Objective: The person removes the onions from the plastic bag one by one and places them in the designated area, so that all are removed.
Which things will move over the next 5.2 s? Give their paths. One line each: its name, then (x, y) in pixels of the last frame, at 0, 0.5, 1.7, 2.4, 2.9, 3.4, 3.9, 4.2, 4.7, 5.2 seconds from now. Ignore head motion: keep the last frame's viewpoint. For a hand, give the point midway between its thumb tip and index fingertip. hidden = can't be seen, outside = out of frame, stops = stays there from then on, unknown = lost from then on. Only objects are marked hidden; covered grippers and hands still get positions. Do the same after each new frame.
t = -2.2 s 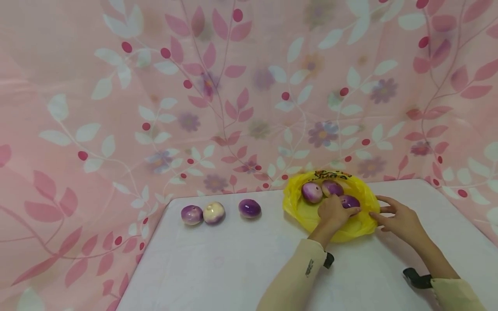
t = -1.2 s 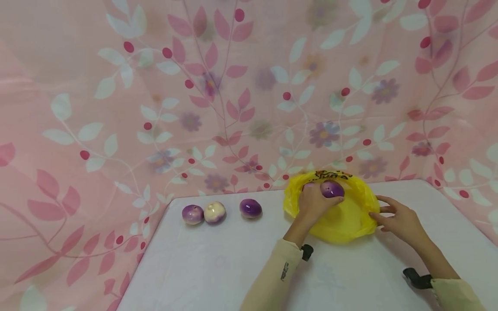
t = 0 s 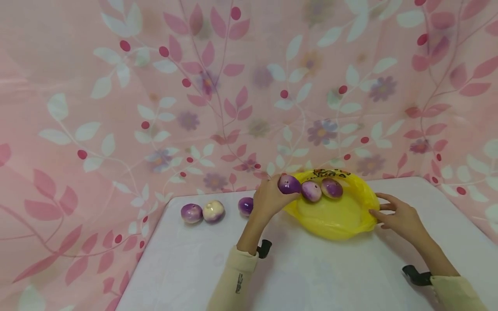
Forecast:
dark purple onion: (289, 186) (266, 194) (248, 226) (249, 229) (244, 239) stops
left hand: (289, 186) (265, 197) (247, 228) (248, 228) (253, 219) (273, 197) (295, 192) (304, 191) (313, 192) (315, 193)

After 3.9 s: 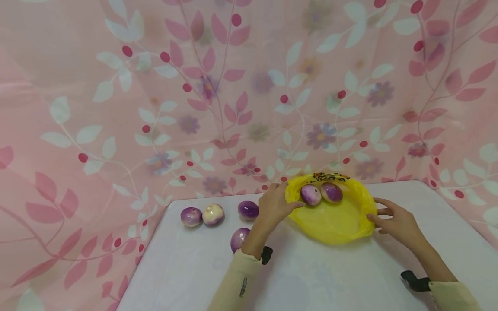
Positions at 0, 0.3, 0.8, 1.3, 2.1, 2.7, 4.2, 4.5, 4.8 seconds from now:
left hand: (295, 195) (303, 194) (313, 195) (314, 197) (319, 197) (319, 197) (314, 198) (312, 195) (308, 189)

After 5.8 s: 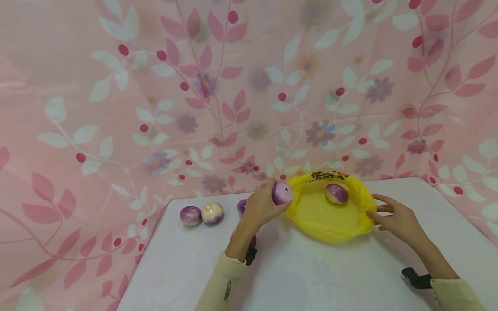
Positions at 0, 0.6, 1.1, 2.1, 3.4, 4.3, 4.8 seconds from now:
pale purple and white onion: (282, 194) (268, 197) (246, 203) (214, 226) (216, 235) stops
left hand: (283, 191) (268, 198) (246, 203) (212, 227) (215, 222) (261, 199) (283, 195)

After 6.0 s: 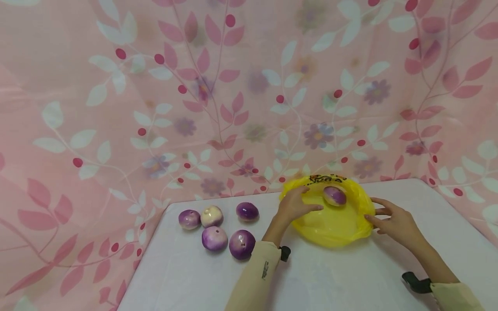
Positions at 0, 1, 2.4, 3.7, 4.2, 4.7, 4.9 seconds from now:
purple onion with cream patch: (335, 196) (335, 196) (337, 198) (328, 200) (320, 195) (303, 189) (295, 189)
left hand: (315, 198) (331, 202) (337, 200) (330, 202) (320, 196) (304, 188) (295, 192)

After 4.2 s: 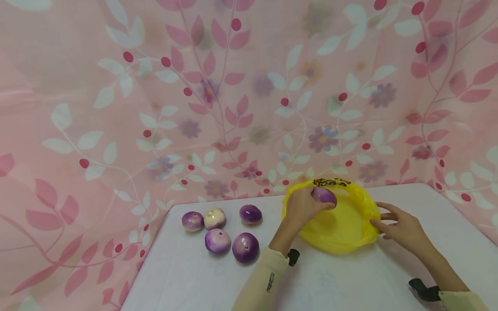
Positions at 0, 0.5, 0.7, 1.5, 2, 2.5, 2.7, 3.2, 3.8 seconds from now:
purple onion with cream patch: (324, 198) (307, 192) (299, 192) (264, 200) (237, 207) (208, 217) (200, 222) (189, 236) (193, 242)
left hand: (325, 199) (308, 191) (299, 195) (264, 200) (234, 206) (203, 217) (195, 223) (183, 237) (188, 243)

